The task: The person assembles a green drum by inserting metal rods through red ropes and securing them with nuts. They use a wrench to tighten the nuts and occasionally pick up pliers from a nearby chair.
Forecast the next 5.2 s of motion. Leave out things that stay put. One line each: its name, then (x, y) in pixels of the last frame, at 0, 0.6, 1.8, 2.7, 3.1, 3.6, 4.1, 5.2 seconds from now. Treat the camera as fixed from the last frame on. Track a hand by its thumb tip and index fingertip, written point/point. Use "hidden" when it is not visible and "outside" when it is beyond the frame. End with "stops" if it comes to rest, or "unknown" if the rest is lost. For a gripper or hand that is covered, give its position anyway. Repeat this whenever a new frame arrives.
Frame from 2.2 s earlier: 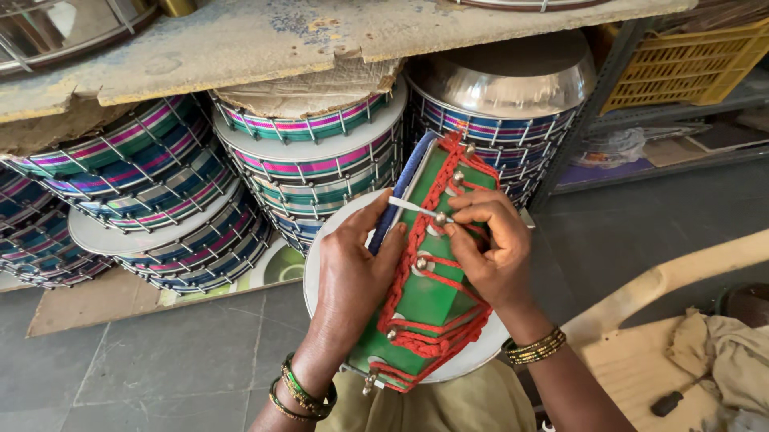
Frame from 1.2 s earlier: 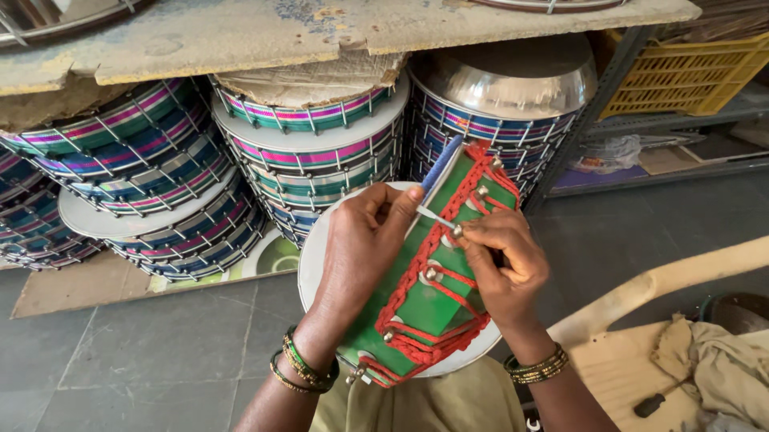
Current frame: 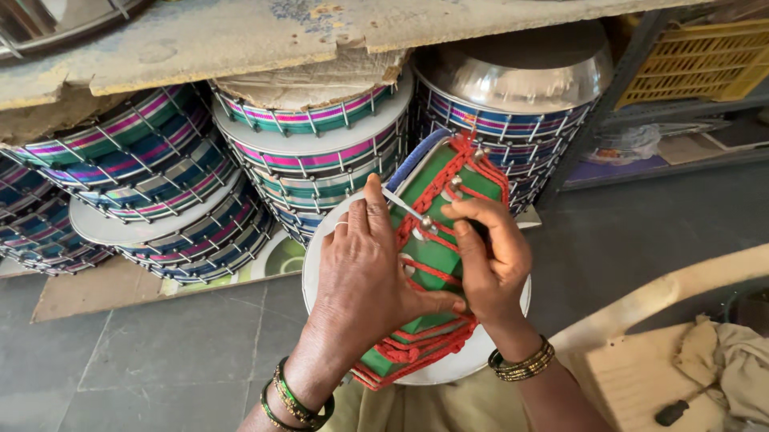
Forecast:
green drum with red ropes: (423, 258) (420, 261) (407, 277) (414, 285) (418, 283) (424, 277) stops
metal hook rod: (406, 206) (421, 221) (408, 218) (425, 211) stops
left hand: (461, 315)/(363, 178) (444, 289)/(372, 184) (438, 291)/(372, 191) (434, 255)/(383, 185) (394, 213)/(395, 187) (413, 235)/(397, 195) (400, 218)/(400, 198) (431, 255)/(390, 203)
right hand: (462, 223)/(458, 209) (461, 222)/(457, 204) (433, 239)/(439, 230) (450, 233)/(448, 215) (451, 236)/(447, 213) (460, 223)/(462, 212) (461, 225)/(462, 212) (466, 225)/(465, 213)

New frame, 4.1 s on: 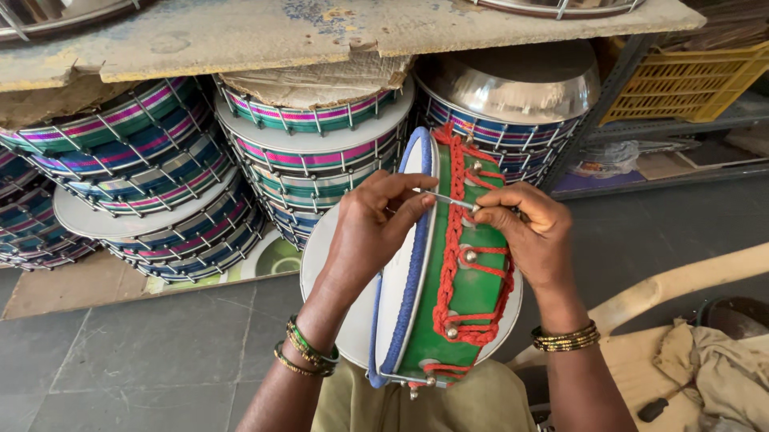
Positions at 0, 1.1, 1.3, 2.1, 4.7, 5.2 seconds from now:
green drum with red ropes: (442, 258) (446, 257) (450, 254) (439, 241) hidden hidden
metal hook rod: (452, 200) (453, 199) (453, 199) (440, 160) hidden hidden
left hand: (428, 201)/(428, 183) (458, 235)/(421, 186) (454, 236)/(418, 183) (428, 203)/(404, 151) unknown
right hand: (481, 211)/(482, 199) (486, 211)/(486, 199) (494, 221)/(494, 198) (473, 167)/(474, 150) outside outside

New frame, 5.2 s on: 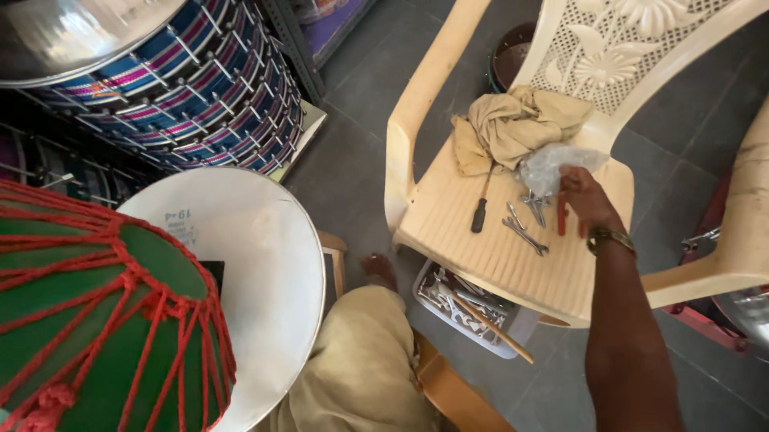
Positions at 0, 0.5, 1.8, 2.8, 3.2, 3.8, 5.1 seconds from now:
right hand: (562, 196)/(560, 171) (533, 177)/(538, 172) outside outside outside outside outside

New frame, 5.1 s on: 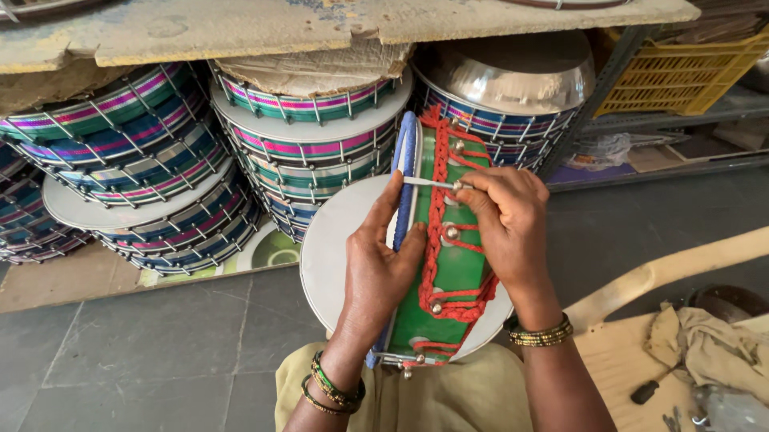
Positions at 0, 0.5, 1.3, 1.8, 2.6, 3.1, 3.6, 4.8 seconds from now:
green drum with red ropes: (435, 242) (438, 244) (441, 246) (442, 245) (439, 247) (455, 244) (444, 249) (456, 215)
metal hook rod: (430, 182) (431, 185) (438, 186) (437, 189) (431, 187) (440, 180) (446, 159) (467, 138)
small metal nut: (466, 186) (466, 189) (473, 193) (473, 195) (467, 192) (474, 185) (477, 172) (487, 154)
left hand: (418, 228)/(395, 173) (419, 230)/(398, 174) (425, 230)/(402, 176) (425, 234)/(402, 177) (419, 235)/(395, 178) (425, 265)/(395, 215) (401, 241)/(382, 197) (410, 208)/(413, 171)
right hand: (461, 192)/(466, 183) (463, 191)/(466, 182) (471, 200)/(475, 184) (471, 199)/(473, 187) (467, 198)/(469, 183) (487, 195)/(481, 175) (479, 186)/(481, 165) outside

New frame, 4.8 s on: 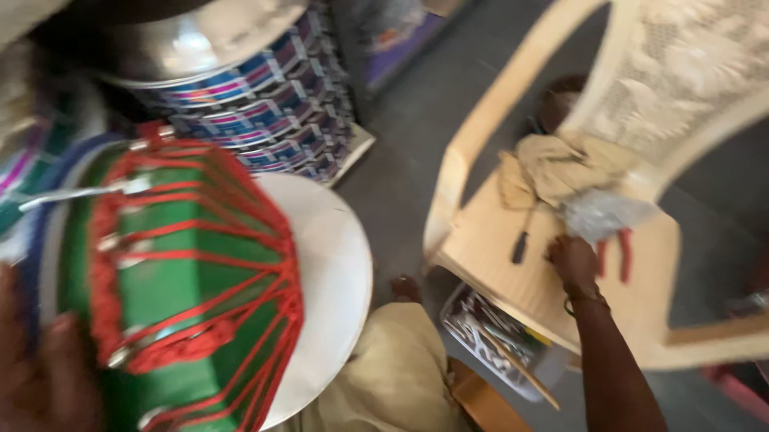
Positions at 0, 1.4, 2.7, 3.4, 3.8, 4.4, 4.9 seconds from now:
green drum with red ropes: (162, 282) (97, 385) (81, 390) (64, 400) (61, 398) (46, 411) (46, 400)
metal hook rod: (78, 192) outside outside outside outside outside outside
small metal nut: (137, 185) (19, 238) (8, 243) outside outside outside outside
left hand: (65, 342)/(12, 305) (14, 333)/outside outside outside outside outside outside
right hand: (552, 249)/(556, 249) outside outside (3, 306)/outside outside outside outside

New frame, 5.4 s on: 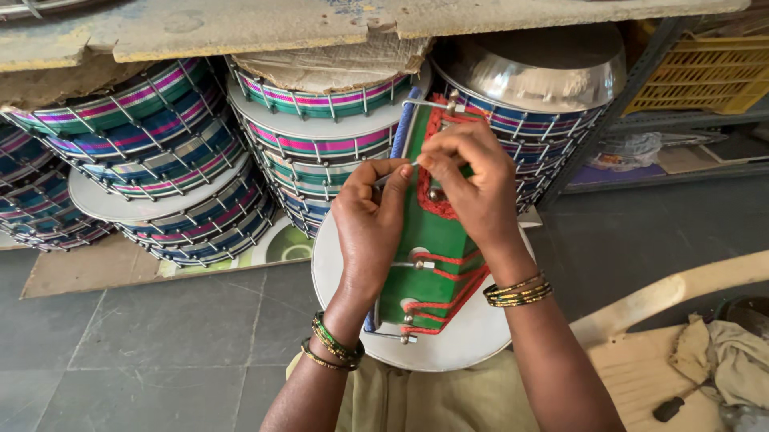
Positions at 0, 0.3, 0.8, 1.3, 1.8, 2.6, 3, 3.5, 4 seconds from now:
metal hook rod: (430, 103) (418, 106) (407, 107) stops
metal hook rod: (400, 172) (398, 180) (437, 152) (420, 160) stops
small metal nut: (459, 108) (443, 107) (430, 106) stops
left hand: (405, 169)/(404, 166) (404, 178)/(407, 174) (397, 165)/(424, 125) (422, 153)/(416, 149) (413, 152)/(415, 147) (416, 148)/(416, 141) stops
right hand: (422, 156)/(432, 144) (411, 165)/(422, 162) (460, 132)/(448, 149) (438, 161)/(440, 155) (451, 168)/(445, 144) (447, 171)/(444, 152) (466, 172)/(452, 154) (468, 168)/(454, 151) (442, 169)/(437, 153)

